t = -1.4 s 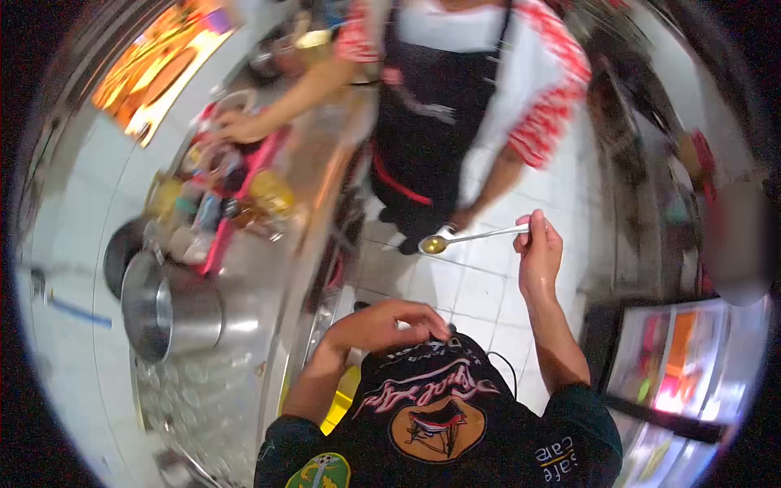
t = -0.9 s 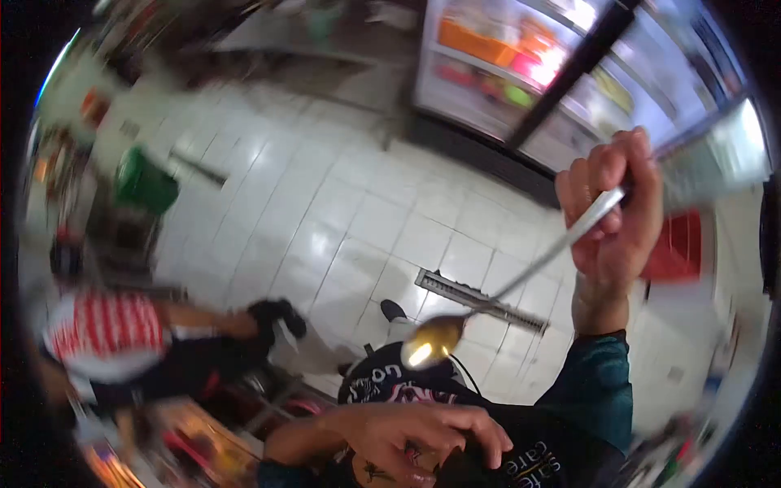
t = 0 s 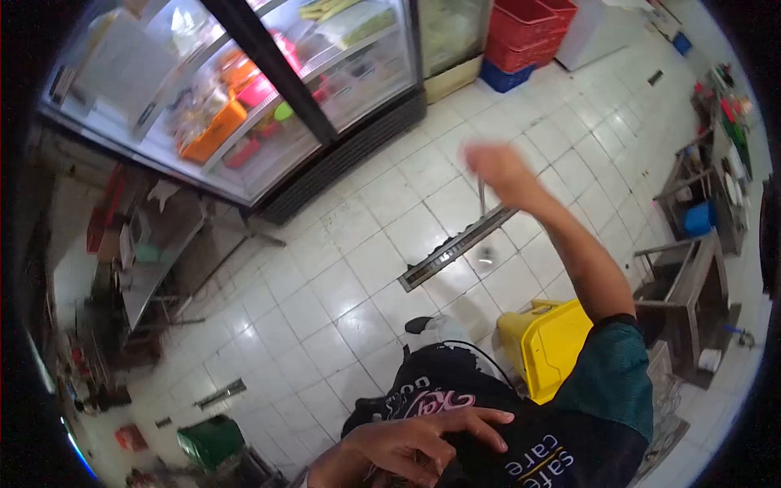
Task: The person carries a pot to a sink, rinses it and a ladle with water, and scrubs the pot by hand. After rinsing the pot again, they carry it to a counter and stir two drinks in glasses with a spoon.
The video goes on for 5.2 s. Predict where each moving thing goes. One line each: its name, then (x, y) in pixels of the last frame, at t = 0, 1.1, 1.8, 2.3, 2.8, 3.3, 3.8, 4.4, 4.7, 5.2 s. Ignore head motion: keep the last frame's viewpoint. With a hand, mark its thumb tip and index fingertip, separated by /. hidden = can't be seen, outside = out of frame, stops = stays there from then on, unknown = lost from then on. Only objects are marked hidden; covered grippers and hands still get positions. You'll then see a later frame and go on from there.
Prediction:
long metal spoon: (483, 217) (338, 456) outside outside outside outside outside outside outside hidden
left hand: (426, 483)/(461, 477) outside outside outside outside outside outside outside outside outside
right hand: (487, 177)/(490, 186) (313, 419)/(323, 417) outside outside outside outside outside outside outside outside

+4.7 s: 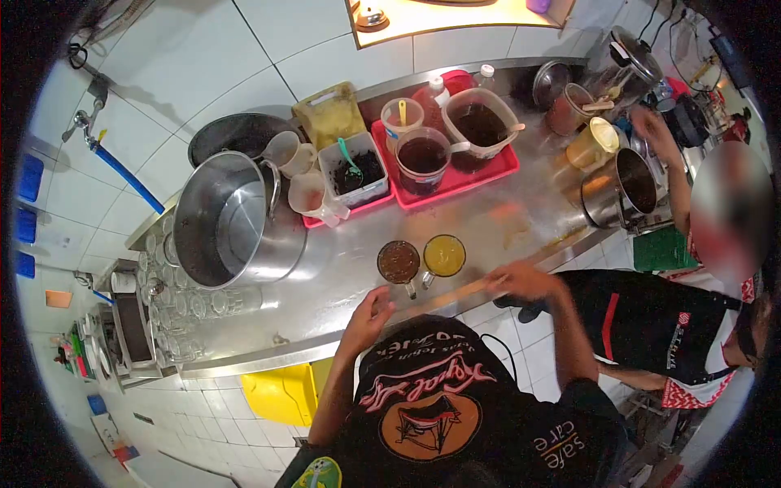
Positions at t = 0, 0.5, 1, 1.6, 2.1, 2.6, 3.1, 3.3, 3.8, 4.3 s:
left hand: (391, 305)/(387, 293) (400, 306)/(399, 288) (426, 298)/(427, 292) (377, 308)/(382, 301) (365, 303)/(370, 297) (374, 353)/(384, 352) (384, 368)/(387, 361) (385, 372)/(383, 367) (372, 417)/(367, 416) (382, 408)/(380, 406)
right hand: (495, 285)/(490, 273) (412, 290)/(418, 285) (449, 279)/(447, 279) (458, 294)/(468, 280) (443, 302)/(454, 285) (436, 361)/(449, 347) (455, 410)/(466, 394) (476, 429)/(487, 416) (479, 442)/(486, 436) (488, 423)/(494, 417)

